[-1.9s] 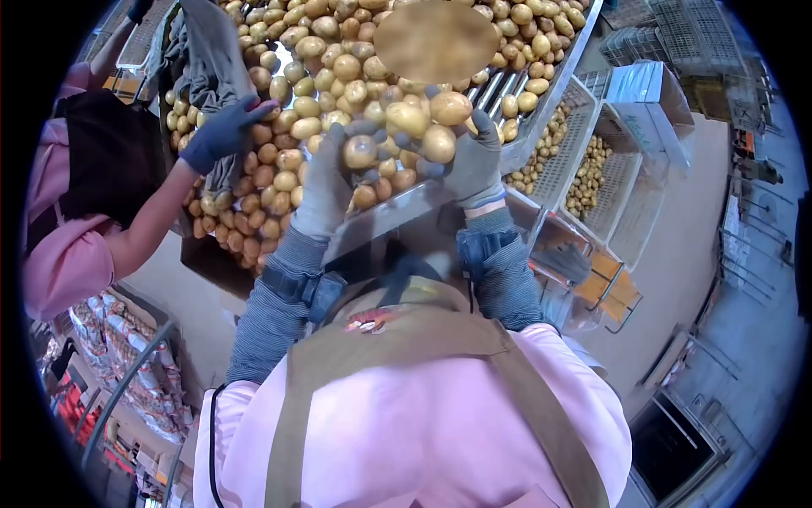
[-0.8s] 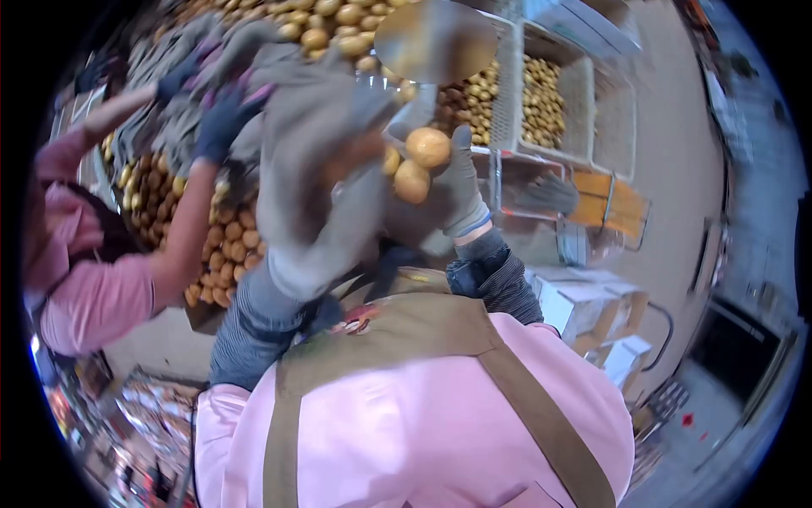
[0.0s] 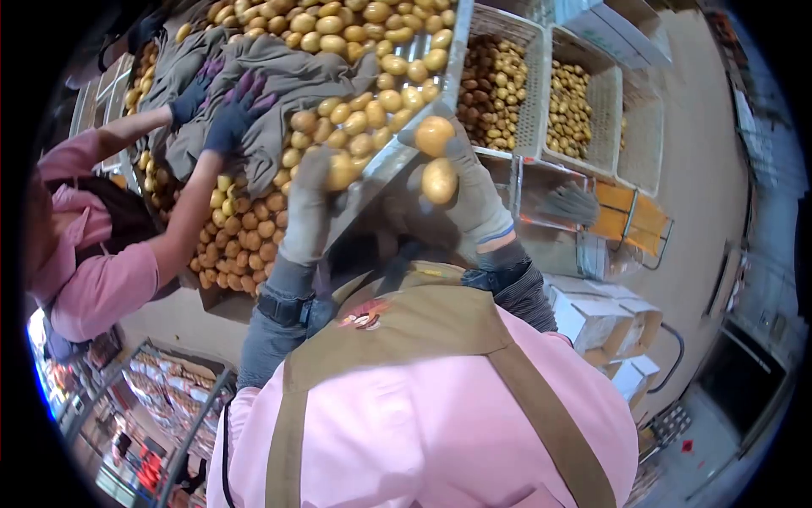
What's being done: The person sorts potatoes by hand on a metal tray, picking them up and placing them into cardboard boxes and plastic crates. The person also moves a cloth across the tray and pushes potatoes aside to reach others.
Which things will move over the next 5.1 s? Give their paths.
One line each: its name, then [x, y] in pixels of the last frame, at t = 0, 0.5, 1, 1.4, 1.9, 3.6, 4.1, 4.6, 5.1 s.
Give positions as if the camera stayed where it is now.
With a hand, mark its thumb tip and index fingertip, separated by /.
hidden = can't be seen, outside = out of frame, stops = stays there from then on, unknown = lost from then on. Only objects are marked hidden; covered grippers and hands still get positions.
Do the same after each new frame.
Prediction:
handful of large potatoes: [436, 157] [497, 135] [552, 55] hidden hidden hidden hidden hidden hidden
left hand: [336, 166]/[342, 159] [278, 248]/[264, 238] [284, 249]/[268, 242] [242, 300]/[241, 292] [227, 302]/[219, 292] [293, 268]/[291, 257] [269, 302]/[266, 292] [235, 295]/[217, 293] [206, 271]/[210, 275]
right hand: [465, 133]/[431, 116] [510, 117]/[498, 109] [560, 36]/[560, 38] [276, 244]/[267, 236] [228, 269]/[221, 267] [489, 104]/[473, 103] [520, 157]/[509, 157] [261, 304]/[243, 295] [251, 235]/[235, 230]

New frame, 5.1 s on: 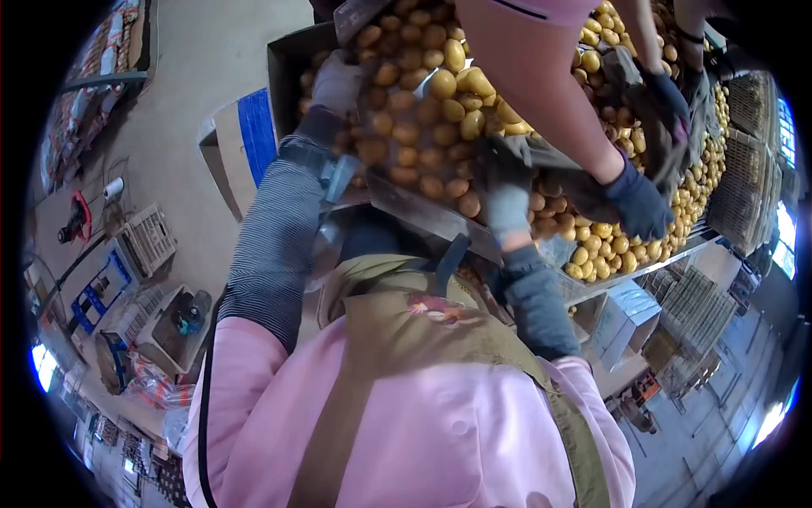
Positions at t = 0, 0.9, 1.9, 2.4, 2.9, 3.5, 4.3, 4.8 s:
handful of small potatoes: hidden hidden hidden hidden hidden [504, 213] [512, 208] [527, 268]
left hand: [375, 60]/[353, 57] [350, 112]/[356, 89] [336, 111]/[326, 100] [360, 121]/[358, 112] [437, 162]/[435, 138] [361, 119]/[363, 111] [498, 136]/[494, 114] [513, 271]/[543, 259]
right hand: [480, 167]/[481, 138] [383, 166]/[387, 135] [427, 188]/[437, 155] [478, 110]/[468, 87] [556, 167]/[537, 163] [520, 212]/[502, 187] [508, 216]/[496, 194] [515, 273]/[525, 244]

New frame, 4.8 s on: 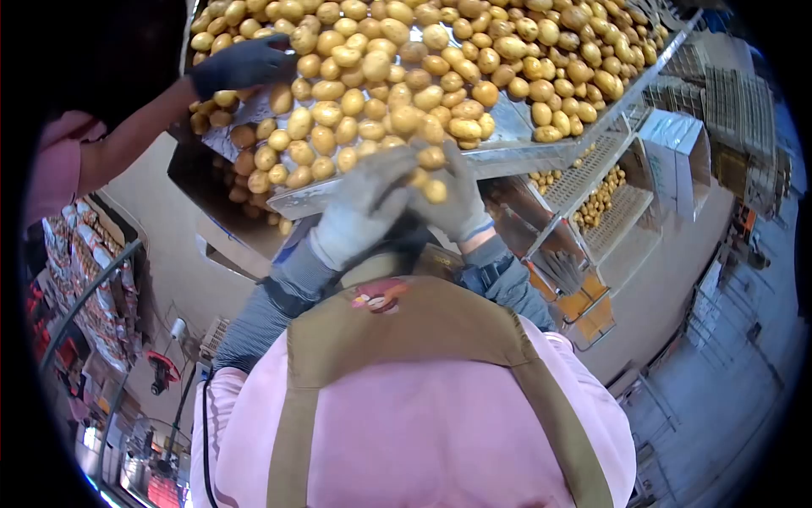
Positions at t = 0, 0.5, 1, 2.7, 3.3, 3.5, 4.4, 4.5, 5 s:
handful of small potatoes: [431, 175] [572, 283] hidden hidden hidden hidden hidden hidden hidden
pale oval potato: hidden hidden hidden [250, 176] [258, 197] [246, 201] hidden hidden hidden
left hand: [399, 192]/[413, 158] [449, 140]/[457, 95] [429, 146]/[434, 110] [257, 183]/[244, 171] [246, 195]/[258, 182] [234, 201]/[246, 180] [295, 181]/[281, 162] [290, 182]/[276, 164] [267, 186]/[255, 173]
right hand: [413, 190]/[416, 153] [587, 274]/[576, 261] [571, 233]/[562, 229] [322, 130]/[318, 109] [308, 181]/[284, 163] [262, 97]/[254, 80] [247, 111]/[237, 89] [250, 125]/[236, 99] [290, 144]/[291, 124]

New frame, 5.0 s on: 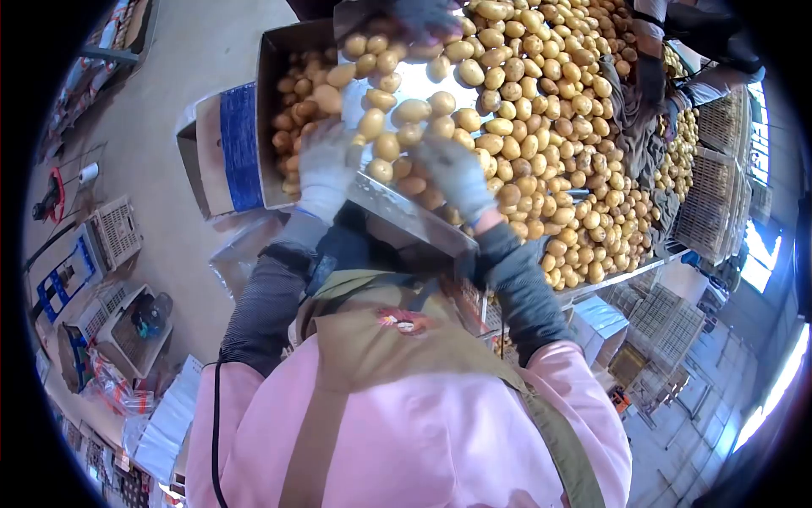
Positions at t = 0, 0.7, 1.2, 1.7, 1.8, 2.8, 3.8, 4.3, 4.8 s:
large golden potato: hidden [423, 111] [386, 147] hidden hidden hidden hidden hidden hidden
plastic-lined white cardboard box: [244, 254] [244, 254] [244, 254] [244, 254] [244, 254] [260, 255] [165, 287] [196, 151] [194, 166]
oval brownish potato: hidden hidden hidden hidden hidden hidden [367, 106] [357, 198] [462, 253]
left hand: [360, 152]/[361, 132] [422, 138]/[407, 98] [397, 160]/[385, 131] [303, 203]/[293, 182] [281, 232]/[273, 217] [299, 230]/[299, 238] [188, 291]/[184, 294] [216, 236]/[218, 227] [239, 228]/[231, 218]
right hand: [425, 150]/[434, 135] [436, 108]/[424, 108] [409, 115]/[433, 85] [373, 165]/[389, 119] [375, 172]/[395, 122] [276, 91]/[280, 77] [366, 94]/[370, 86] [364, 202]/[358, 166] [462, 269]/[454, 224]

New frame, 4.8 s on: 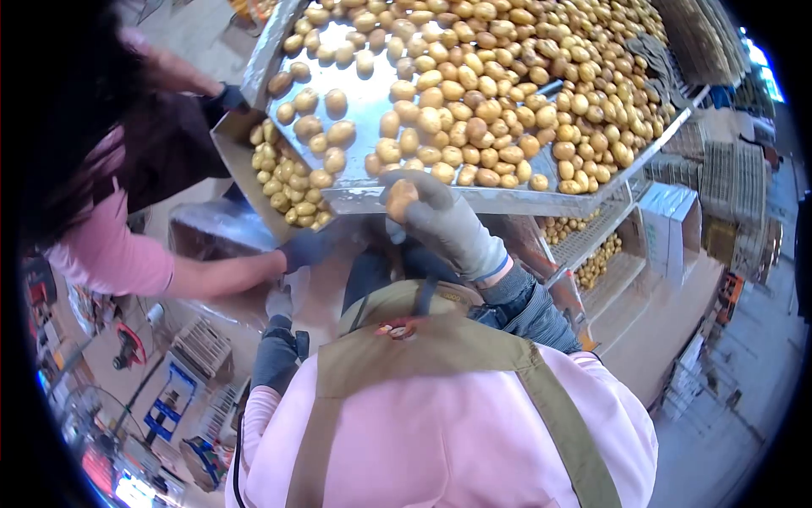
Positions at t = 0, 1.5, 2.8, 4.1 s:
plastic-lined white cardboard box: [228, 258] [276, 174] [282, 146] [282, 146]
left hand: [288, 285]/[279, 281] [354, 221]/[350, 215] [286, 84]/[288, 77] [367, 110]/[349, 104]
right hand: [402, 214]/[384, 181] [435, 147]/[438, 108] [453, 103]/[457, 78] [458, 169]/[448, 155]

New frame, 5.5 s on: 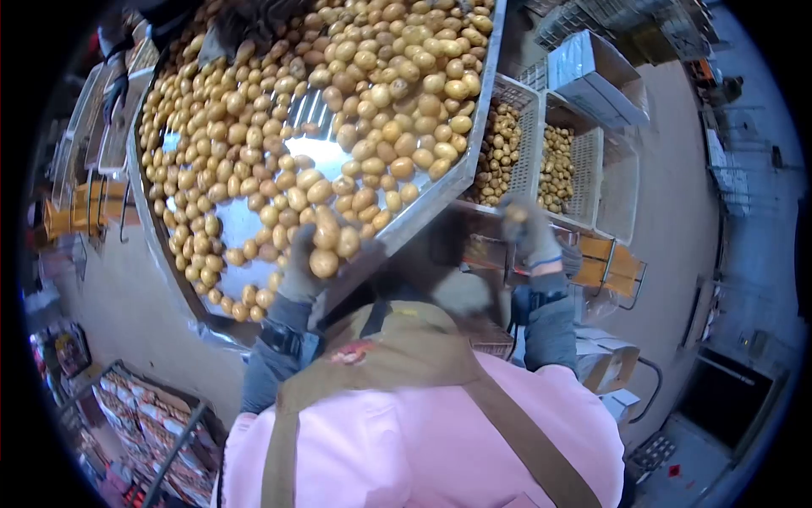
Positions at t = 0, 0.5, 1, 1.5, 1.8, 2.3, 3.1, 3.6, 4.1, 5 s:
handful of golden potatoes: [330, 246] [480, 202] [637, 101] hidden hidden hidden hidden hidden hidden hidden
round yellow potato: hidden hidden hidden [357, 92] [339, 130] [259, 260] [330, 216] [392, 207] [400, 222] hidden
round yellow potato: hidden hidden hidden hidden hidden hidden hidden [375, 190] [396, 197] hidden
left hand: [318, 237]/[333, 223] [487, 212]/[487, 172] [432, 85]/[438, 65] [361, 101]/[348, 83] [329, 124]/[336, 117] [255, 241]/[262, 238] [319, 159]/[312, 141] [389, 119]/[395, 91] [322, 176]/[320, 160] [306, 186]/[295, 162]
right hand: [520, 195]/[510, 201] [490, 188]/[467, 178] [645, 97]/[635, 92] [505, 37]/[506, 26] [386, 72]/[393, 48] [404, 120]/[413, 104] [322, 212]/[317, 202] [381, 182]/[374, 173] [399, 187]/[374, 196] [584, 84]/[580, 81]

